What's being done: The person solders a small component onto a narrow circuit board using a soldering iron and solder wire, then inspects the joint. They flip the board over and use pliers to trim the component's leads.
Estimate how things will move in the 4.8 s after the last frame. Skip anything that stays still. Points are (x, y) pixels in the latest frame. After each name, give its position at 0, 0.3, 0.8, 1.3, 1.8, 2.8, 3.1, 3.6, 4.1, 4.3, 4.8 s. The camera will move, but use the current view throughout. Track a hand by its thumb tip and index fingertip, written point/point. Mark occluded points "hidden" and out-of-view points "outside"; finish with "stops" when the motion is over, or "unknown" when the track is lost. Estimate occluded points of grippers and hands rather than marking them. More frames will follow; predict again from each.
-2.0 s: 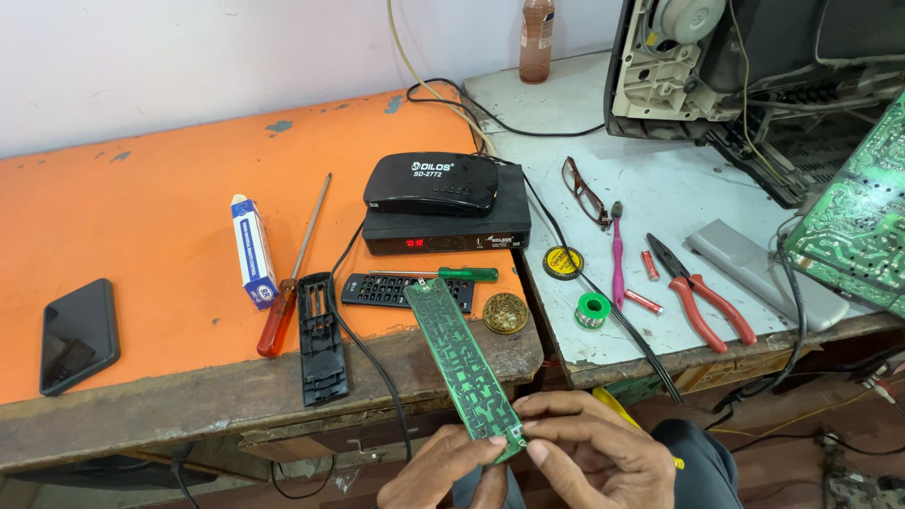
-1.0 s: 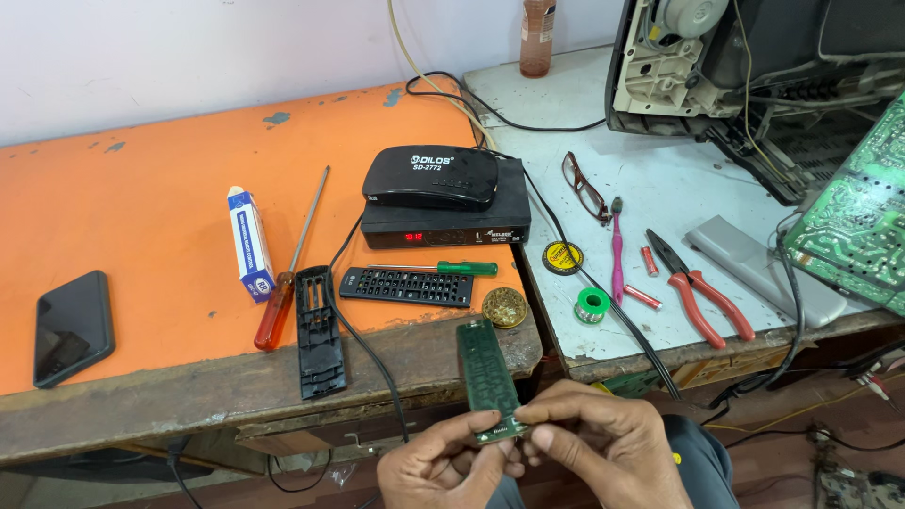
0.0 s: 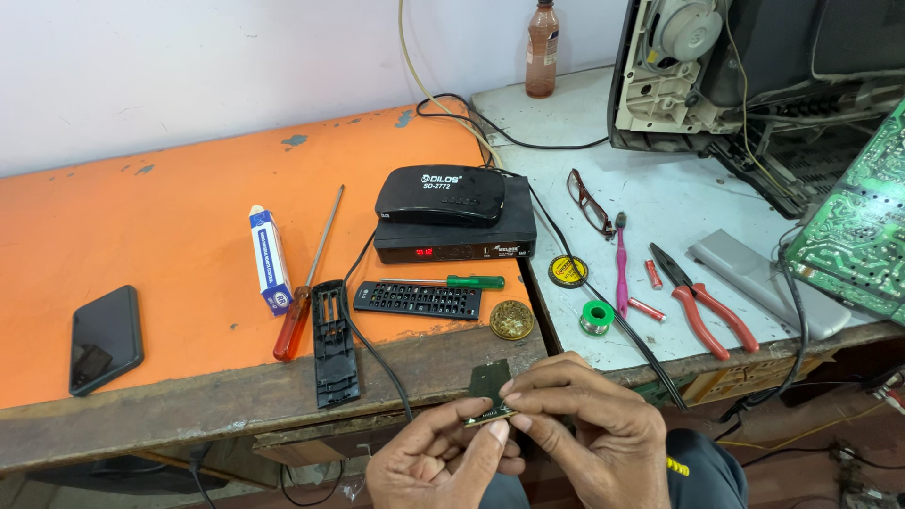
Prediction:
narrow green circuit board: (488, 393) (487, 394) (485, 391) (490, 428) (501, 452) (485, 394) (490, 376) (494, 386) (487, 383) (486, 380) (476, 360)
left hand: (494, 422)/(482, 398) (490, 417)/(480, 397) (492, 410)/(467, 359) (508, 403)/(480, 372) (480, 404)/(483, 378) (507, 454)/(516, 447) (517, 454)/(519, 437) (515, 460)/(522, 443) (517, 463)/(516, 445) (509, 458)/(513, 441) (528, 440)/(488, 398)
right hand: (518, 413)/(514, 398) (517, 414)/(511, 397) (517, 383)/(512, 371) (517, 385)/(510, 368) (516, 400)/(508, 388) (552, 452)/(538, 441) (554, 454)/(547, 434) (553, 454)/(547, 442) (550, 448)/(541, 437) (546, 447)/(539, 439) (527, 401)/(521, 397)

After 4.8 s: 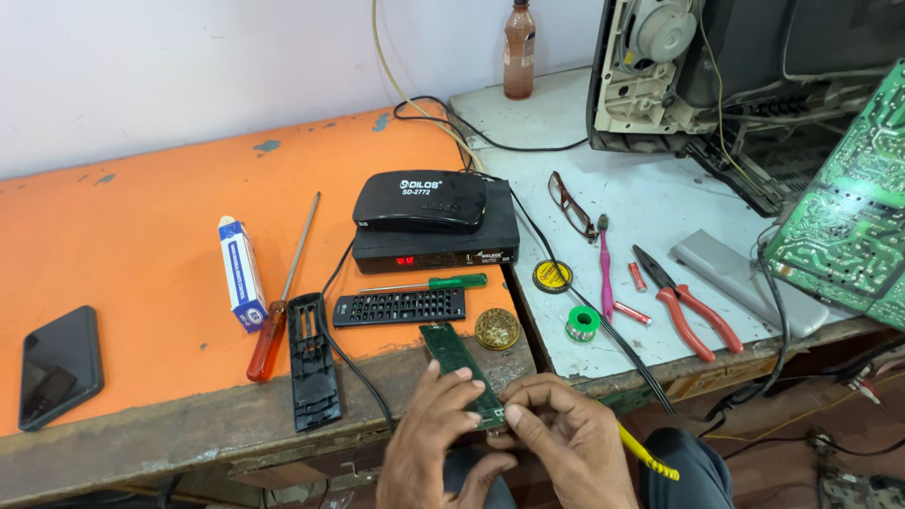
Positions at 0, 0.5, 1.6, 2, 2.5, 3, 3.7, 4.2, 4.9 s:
narrow green circuit board: (461, 370) (450, 359) (440, 352) (400, 341) (405, 349) stops
red-handled needle-nose pliers: (676, 297) (676, 297) (676, 297) (676, 297) (676, 297) (669, 302) (683, 308) (581, 423) (568, 429)
small metal spring contact: hidden hidden (488, 395) (500, 397) (486, 397) (461, 374) (508, 377) (530, 382) (545, 387)
left hand: (515, 453)/(474, 411) (493, 419)/(491, 404) (462, 394)/(479, 377) (436, 392)/(456, 358) (477, 395)/(480, 386) (453, 381)/(456, 373) (495, 381)/(498, 370) (520, 385)/(512, 377) (538, 392)/(530, 381)
right hand: (514, 411)/(507, 407) (510, 397)/(502, 392) (491, 398)/(500, 356) (507, 399)/(513, 358) (499, 406)/(509, 354) (662, 341)/(671, 298) (718, 330)/(692, 305) (589, 439)/(569, 414) (574, 447)/(562, 402)

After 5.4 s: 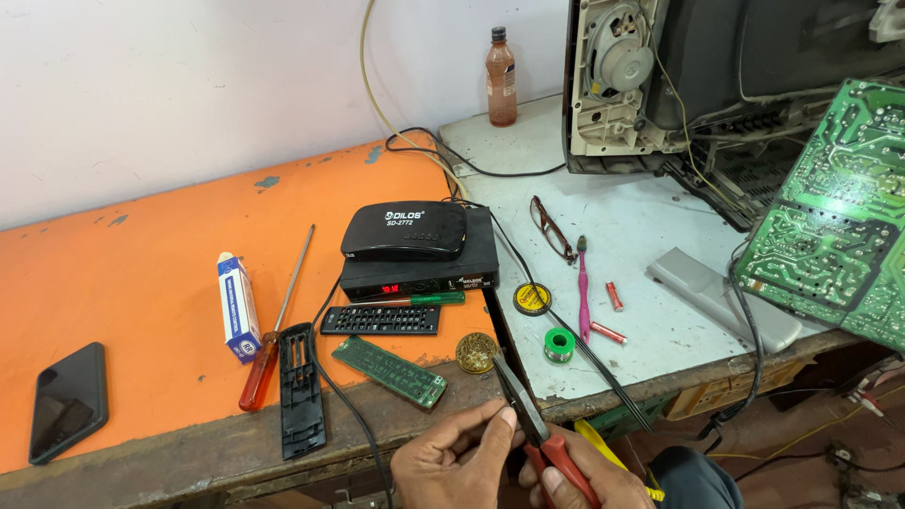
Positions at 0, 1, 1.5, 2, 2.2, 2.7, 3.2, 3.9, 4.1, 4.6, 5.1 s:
red-handled needle-nose pliers: (546, 450) (540, 449) (533, 453) (508, 435) (501, 433) (480, 439) (585, 309) (629, 294) (619, 290) (515, 431) (503, 441)
small metal spring contact: (511, 404) (506, 406) (496, 407) (471, 399) (469, 397) (451, 395) (420, 390) (437, 411) (442, 398) (444, 382) (447, 379)
left hand: (506, 412)/(501, 394) (501, 414)/(496, 400) (491, 410)/(489, 401) (463, 400)/(468, 393) (464, 399)/(466, 397) (446, 396)/(447, 395) (415, 398)/(414, 387) (429, 415)/(432, 407) (434, 411)/(437, 393) (437, 395)/(439, 382) (441, 391)/(440, 377)
right hand: (544, 459)/(541, 422) (536, 462)/(530, 421) (532, 468)/(521, 424) (516, 430)/(507, 431) (509, 438)/(506, 420) (486, 425)/(467, 445) (592, 336)/(591, 326) (624, 301)/(635, 280) (608, 295)/(599, 296) (521, 446)/(506, 415) (506, 455)/(496, 446)

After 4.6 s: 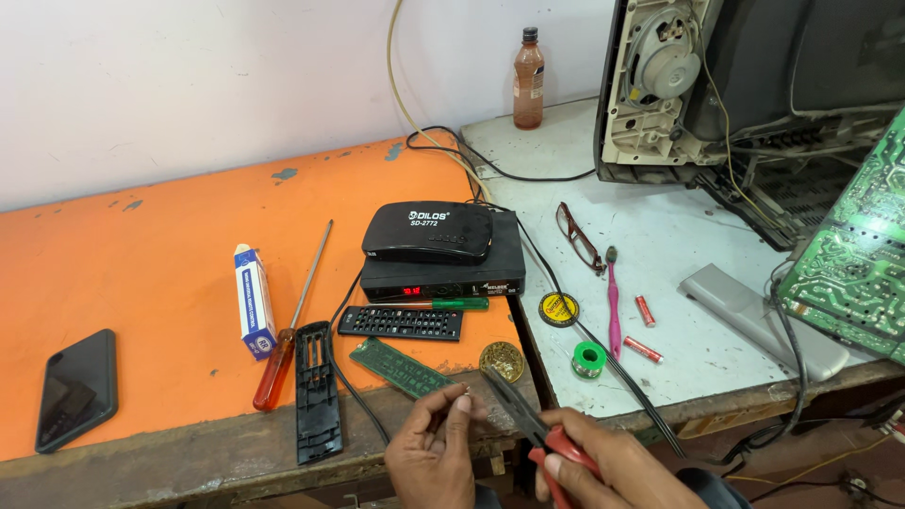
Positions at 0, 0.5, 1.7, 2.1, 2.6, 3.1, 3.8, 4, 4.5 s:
red-handled needle-nose pliers: (549, 447) (535, 456) (534, 464) (534, 463) (527, 463) (522, 465) (517, 462) (508, 455) (504, 445)
small metal spring contact: (468, 389) (470, 385) (465, 391) (463, 392) (458, 390) (454, 391) (450, 394) (447, 386) (447, 378)
left hand: (460, 402)/(462, 388) (464, 398)/(463, 384) (457, 407)/(454, 390) (454, 407)/(452, 392) (450, 407)/(449, 391) (448, 408)/(445, 392) (445, 406)/(441, 390) (444, 401)/(408, 378) (448, 394)/(421, 377)
right hand: (550, 461)/(532, 427) (534, 469)/(521, 459) (532, 474)/(519, 467) (531, 471)/(517, 459) (521, 472)/(522, 482) (520, 471)/(511, 478) (513, 469)/(509, 482) (500, 463)/(503, 480) (499, 449)/(500, 470)

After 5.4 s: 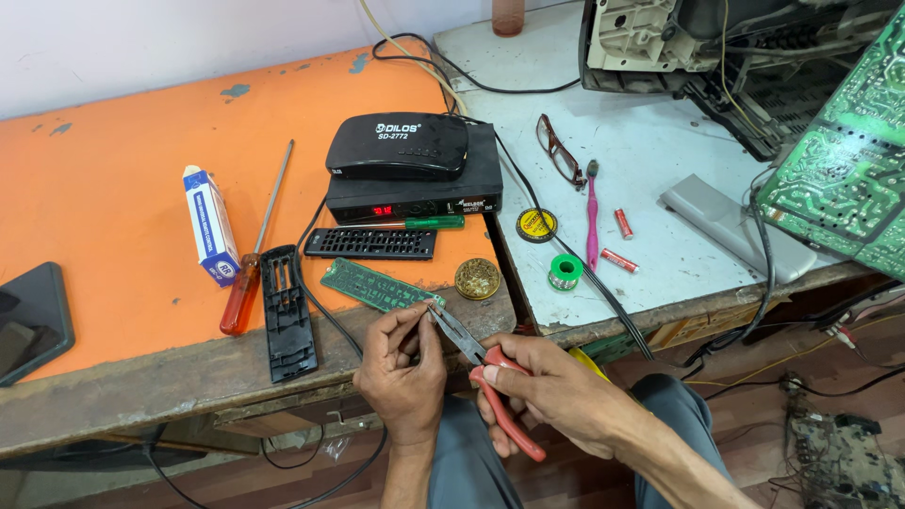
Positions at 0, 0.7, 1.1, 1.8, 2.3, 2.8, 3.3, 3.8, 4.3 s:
red-handled needle-nose pliers: (489, 366) (504, 351) (505, 361) (530, 395) (528, 405) (525, 401) (520, 401) (519, 406) (517, 399)
small metal spring contact: (430, 305) (430, 303) (426, 306) (423, 309) (448, 330) (450, 330) stops
left hand: (429, 317)/(415, 308) (424, 313)/(419, 295) (419, 318)/(422, 302) (420, 317)/(420, 304) (438, 334)/(445, 317) (440, 333)/(447, 319) (442, 338)/(447, 319) (442, 336)/(441, 317) (442, 337)/(439, 323)
right hand: (485, 365)/(484, 386) (503, 366)/(487, 323) (502, 371)/(485, 349) (531, 390)/(517, 399) (527, 409)/(513, 415) (526, 407)/(503, 398) (515, 411)/(502, 407) (523, 409)/(495, 401) (514, 408)/(502, 390)

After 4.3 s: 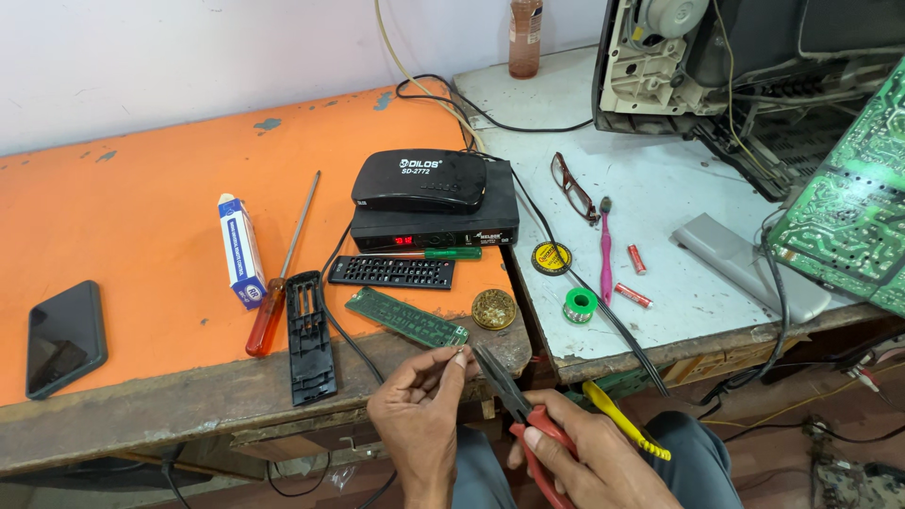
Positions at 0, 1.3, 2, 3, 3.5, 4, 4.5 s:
narrow green circuit board: (406, 321) (406, 321) (406, 321) (406, 321) (406, 321) (404, 322) (436, 306)
red-handled needle-nose pliers: (530, 424) (523, 424) (543, 427) (670, 280) (674, 287) stops
small metal spring contact: (470, 348) (467, 348) (475, 354) (432, 362) (435, 358) (438, 364) hidden
left hand: (457, 360)/(455, 346) (460, 359)/(456, 344) (465, 361)/(462, 350) (423, 372)/(421, 357) (433, 367)/(426, 348) (429, 365)/(431, 351) (446, 362)/(443, 354)
right hand: (527, 433)/(515, 415) (518, 432)/(502, 416) (536, 426)/(518, 400) (661, 301)/(670, 260) (660, 300)/(670, 272) (468, 368)/(467, 333) (485, 322)/(482, 307)

